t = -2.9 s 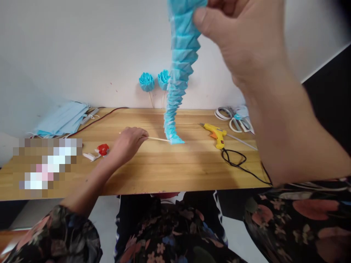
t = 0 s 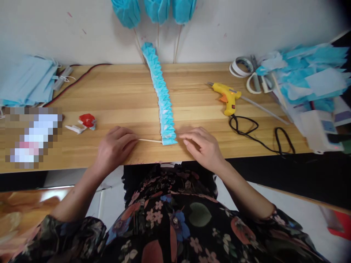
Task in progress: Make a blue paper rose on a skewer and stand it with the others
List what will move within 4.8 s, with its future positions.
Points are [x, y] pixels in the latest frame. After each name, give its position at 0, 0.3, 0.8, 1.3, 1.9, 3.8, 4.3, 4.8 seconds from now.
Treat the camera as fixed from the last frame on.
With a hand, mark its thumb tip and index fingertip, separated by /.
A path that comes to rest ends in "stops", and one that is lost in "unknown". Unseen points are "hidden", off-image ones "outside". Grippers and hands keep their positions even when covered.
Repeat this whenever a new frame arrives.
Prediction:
yellow hot glue gun: [228, 94] [228, 94] [228, 94] [228, 94] [221, 96] [234, 104] [308, 102] [240, 103]
left hand: [137, 139]/[137, 140] [139, 135]/[139, 137] [139, 134]/[141, 134] [140, 135]/[142, 134] [126, 158]/[132, 157] unknown
right hand: [186, 141]/[177, 139] [186, 141]/[176, 138] [185, 140]/[177, 135] [244, 109]/[238, 106] [232, 106]/[232, 100] [218, 128]/[215, 135] [266, 127]/[272, 126] [227, 120]/[220, 117]

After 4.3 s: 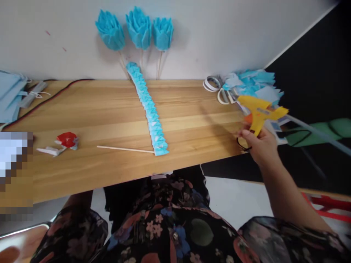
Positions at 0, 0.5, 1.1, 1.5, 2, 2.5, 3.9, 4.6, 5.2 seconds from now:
yellow hot glue gun: [260, 111] [216, 114] [195, 115] [195, 135] [194, 135] [191, 139] [184, 141] stops
right hand: [237, 131]/[241, 130] [208, 128]/[202, 126] [191, 130]/[186, 124] [199, 143]/[190, 148] [197, 144]/[187, 149] [193, 148]/[186, 154] [184, 148]/[185, 158] [183, 149]/[187, 158] [182, 151]/[186, 159]

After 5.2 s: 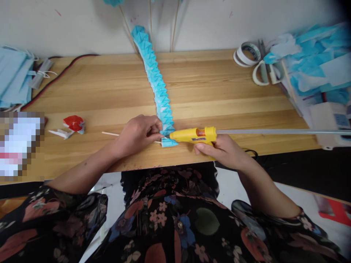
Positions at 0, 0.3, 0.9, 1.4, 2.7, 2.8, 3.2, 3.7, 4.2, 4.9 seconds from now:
wooden skewer: [111, 134] [111, 134] [111, 134] [111, 134] [111, 134] [111, 134] [111, 134] [138, 134] [148, 135] [148, 136]
yellow hot glue gun: [196, 136] [195, 137] [196, 135] [195, 136] [211, 135] [211, 134] [210, 135] [210, 135] [211, 135] [203, 140]
left hand: [165, 134]/[158, 133] [163, 134]/[158, 132] [162, 133]/[159, 131] [154, 131]/[162, 136] [156, 135]/[164, 142] [156, 135]/[164, 142] [154, 132]/[163, 137] [149, 138]/[146, 137] [145, 133]/[143, 138] [145, 132]/[143, 140]
right hand: [194, 145]/[198, 154] [192, 147]/[196, 153] [194, 145]/[196, 153] [192, 145]/[194, 151] [210, 143]/[199, 147] [210, 143]/[199, 147] [208, 144]/[198, 148] [208, 145]/[199, 148] [209, 145]/[198, 147] [199, 147]/[198, 155]

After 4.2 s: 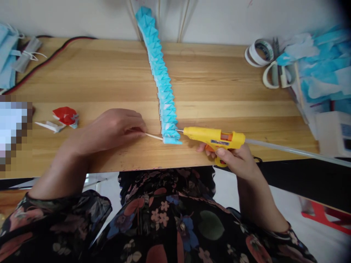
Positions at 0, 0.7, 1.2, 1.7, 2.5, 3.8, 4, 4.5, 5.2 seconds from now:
blue folded paper petal strip: [162, 77] [161, 76] [160, 76] [160, 76] [161, 77] [164, 75] [164, 72] stops
wooden skewer: [149, 135] [149, 136] [148, 136] [148, 136] [149, 137] [135, 131] [143, 135] [147, 136] [148, 134]
yellow hot glue gun: [217, 139] [208, 143] [206, 143] [206, 142] [215, 145] [224, 138] [225, 140] stops
right hand: [214, 149]/[201, 150] [203, 151]/[201, 158] [200, 152]/[201, 159] [200, 152]/[202, 159] [209, 155]/[202, 152] [220, 147]/[206, 147] stops

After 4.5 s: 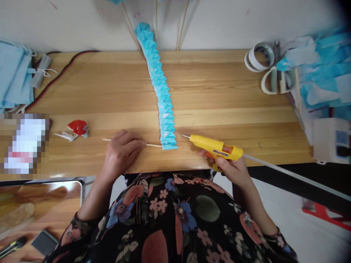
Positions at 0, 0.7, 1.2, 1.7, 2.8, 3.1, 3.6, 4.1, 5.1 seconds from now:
yellow hot glue gun: [218, 149] [219, 148] [217, 148] [218, 147] [200, 142] [198, 142] [198, 143] [194, 143] [198, 143]
right hand: [213, 158]/[200, 155] [213, 157]/[200, 154] [212, 158]/[201, 155] [213, 157]/[201, 155] [195, 150]/[192, 156] [194, 150]/[193, 157] [194, 151]/[195, 157] [190, 152]/[192, 156] [194, 151]/[193, 155]

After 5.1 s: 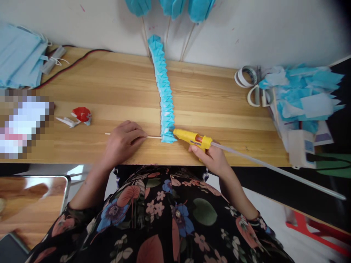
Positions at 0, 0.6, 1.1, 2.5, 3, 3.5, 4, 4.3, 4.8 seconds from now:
yellow hot glue gun: [195, 140] [212, 132] [204, 131] [202, 131] [196, 134] [198, 130] stops
right hand: [191, 146]/[190, 151] [208, 139]/[196, 141] [201, 136]/[191, 137] [198, 137]/[189, 140] [192, 141]/[186, 146] [196, 136]/[189, 143] stops

